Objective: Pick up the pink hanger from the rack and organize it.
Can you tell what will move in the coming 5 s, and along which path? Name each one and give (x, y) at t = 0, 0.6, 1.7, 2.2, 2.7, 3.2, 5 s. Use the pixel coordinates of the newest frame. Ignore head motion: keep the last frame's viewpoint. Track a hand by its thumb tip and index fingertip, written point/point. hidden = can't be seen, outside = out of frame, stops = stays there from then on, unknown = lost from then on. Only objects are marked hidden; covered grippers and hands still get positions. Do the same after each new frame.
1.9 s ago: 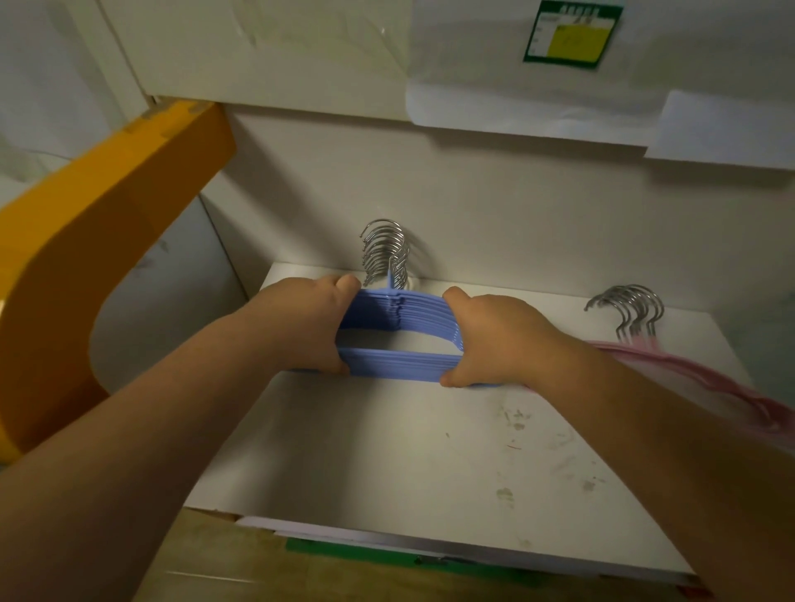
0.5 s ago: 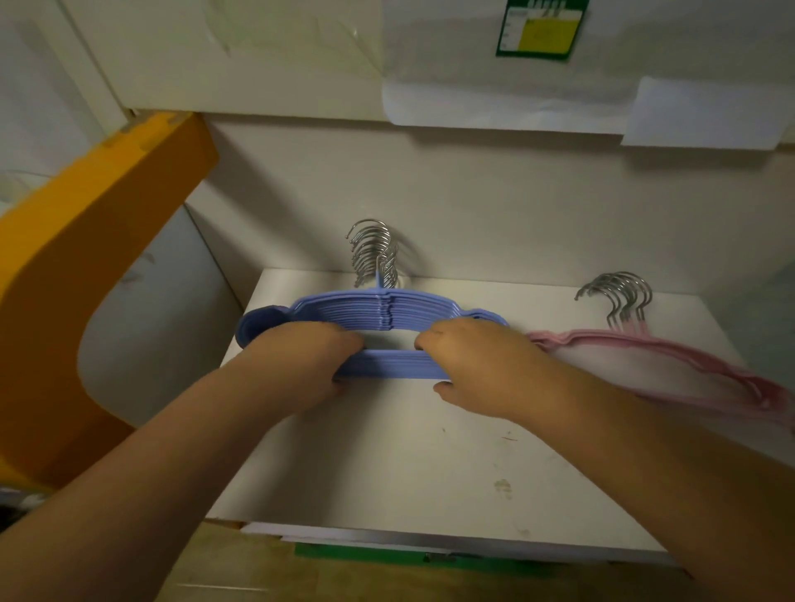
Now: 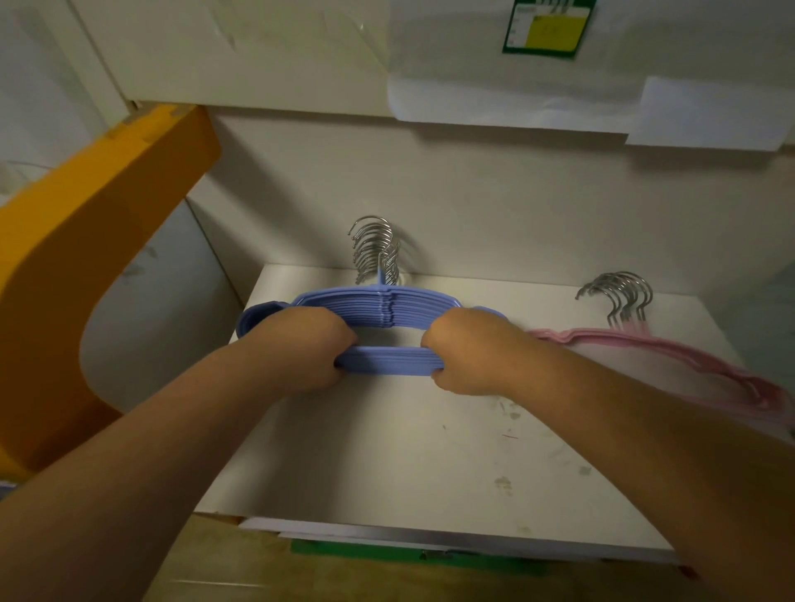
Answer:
stack of blue hangers: (385, 329) (374, 336) (360, 337) stops
left hand: (343, 356)/(340, 357) (330, 367)/(330, 364) (568, 376)/(568, 338) (566, 375)/(564, 339) (560, 376)/(564, 341) (553, 372)/(554, 340) (519, 338)/(519, 340)
right hand: (438, 367)/(439, 363) (429, 372)/(429, 370) (723, 418)/(719, 376) (728, 408)/(742, 388) (745, 411)/(752, 386) (750, 419)/(728, 374) (767, 376)/(765, 366)

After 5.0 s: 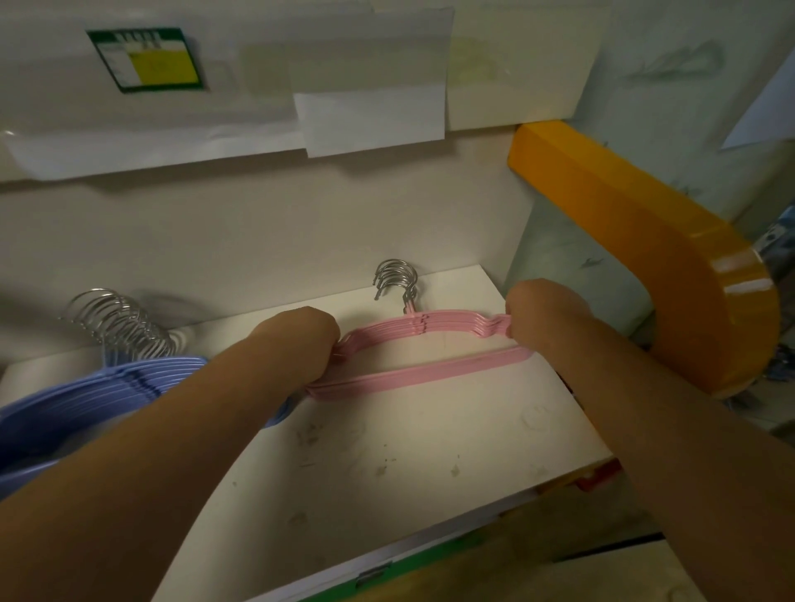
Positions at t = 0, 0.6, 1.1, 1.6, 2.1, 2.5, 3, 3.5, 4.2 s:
left hand: (312, 359)/(316, 359) (312, 351)/(313, 352) (347, 393)/(340, 345) (346, 389)/(341, 347) (355, 390)/(346, 349) (367, 408)/(353, 313) (103, 574)/(94, 507) unknown
right hand: (523, 323)/(523, 314) (524, 333)/(529, 327) (531, 330)/(533, 325) (517, 340)/(496, 295) (502, 370)/(494, 335) (493, 369)/(484, 324) (286, 482)/(269, 430) unknown

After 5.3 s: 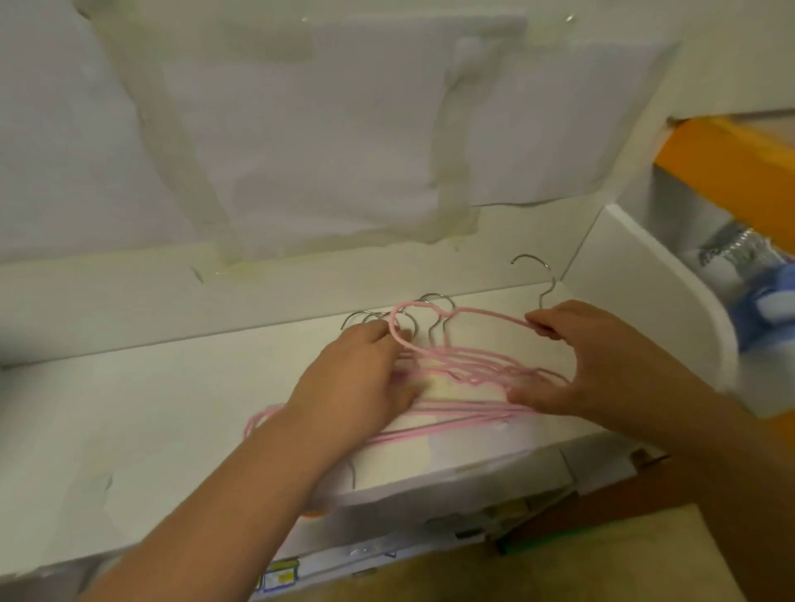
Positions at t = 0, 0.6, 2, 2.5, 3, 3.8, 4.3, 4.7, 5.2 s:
pink hanger: (528, 354) (571, 363) outside outside outside outside outside outside outside
pink hanger: (379, 391) (442, 375) outside outside outside outside outside hidden hidden
left hand: (419, 383)/(410, 355) (457, 409)/(452, 366) outside outside outside outside outside outside outside
right hand: (505, 401)/(516, 316) (564, 407)/(563, 325) outside outside outside outside outside outside outside

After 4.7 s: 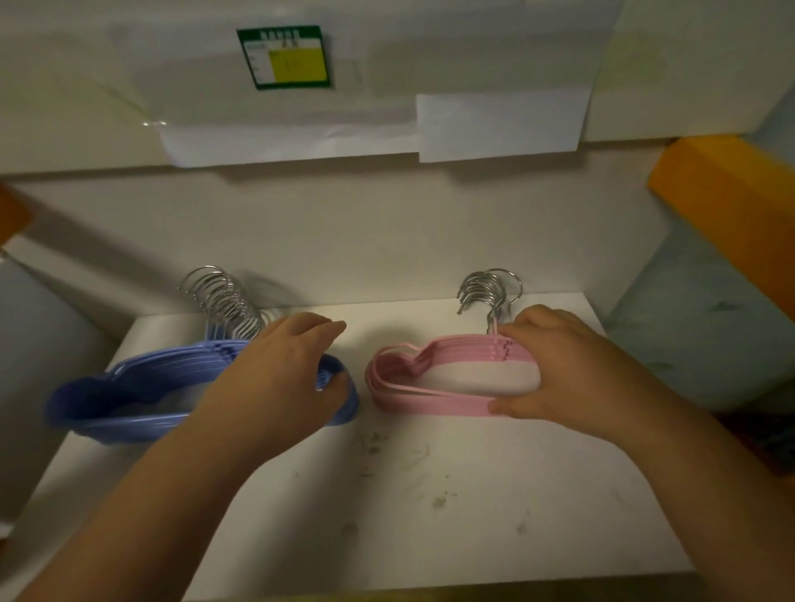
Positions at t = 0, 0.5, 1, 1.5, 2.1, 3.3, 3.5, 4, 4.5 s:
left hand: (346, 371)/(349, 312) (348, 377)/(345, 317) (218, 472)/(201, 402) unknown
right hand: (489, 416)/(490, 343) (481, 416)/(485, 341) (368, 431)/(366, 370) outside outside outside outside outside outside

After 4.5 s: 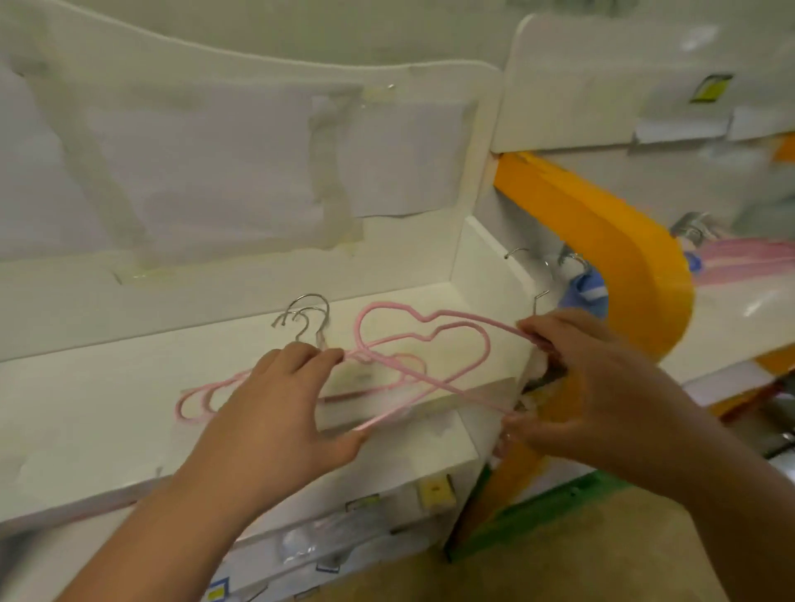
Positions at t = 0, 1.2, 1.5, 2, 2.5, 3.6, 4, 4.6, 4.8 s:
pink hanger: (512, 372) outside outside outside outside (748, 246) (741, 248) stops
pink hanger: (342, 391) outside (791, 287) (768, 237) (756, 241) hidden hidden hidden hidden
left hand: (363, 437)/(344, 354) outside outside/(786, 269) (794, 253)/(771, 226) (778, 260)/(750, 236) (714, 249)/(697, 236) (727, 252)/(703, 235) (745, 296)/(716, 273) (790, 377)/(746, 339)
right hand: (502, 433)/(510, 326) outside outside outside outside (770, 262)/(735, 235) (763, 263)/(727, 233) (791, 275)/(769, 255) outside/(772, 295)

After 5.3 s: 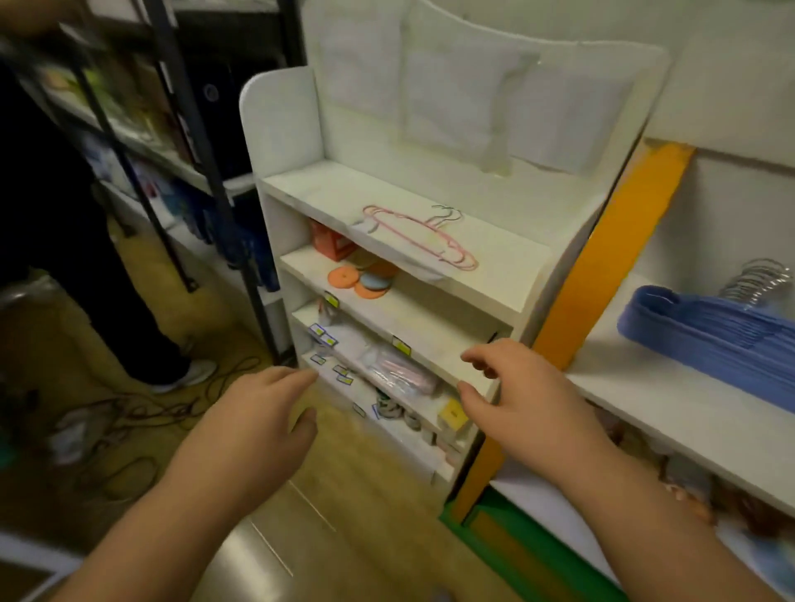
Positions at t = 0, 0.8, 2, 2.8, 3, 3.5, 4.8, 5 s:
pink hanger: (425, 240) (417, 224) (450, 231) (507, 340) (638, 485) outside outside outside
pink hanger: (415, 236) (415, 236) (412, 228) (420, 279) (480, 373) (788, 503) outside outside
left hand: (317, 409)/(322, 365) (360, 223)/(369, 211) (402, 234)/(425, 224) (396, 301)/(452, 269) (445, 404)/(521, 356) (791, 558)/outside outside outside
right hand: (457, 379)/(454, 348) (414, 231)/(422, 224) (419, 228)/(460, 213) (448, 349)/(526, 304) (539, 496)/(687, 442) outside outside outside

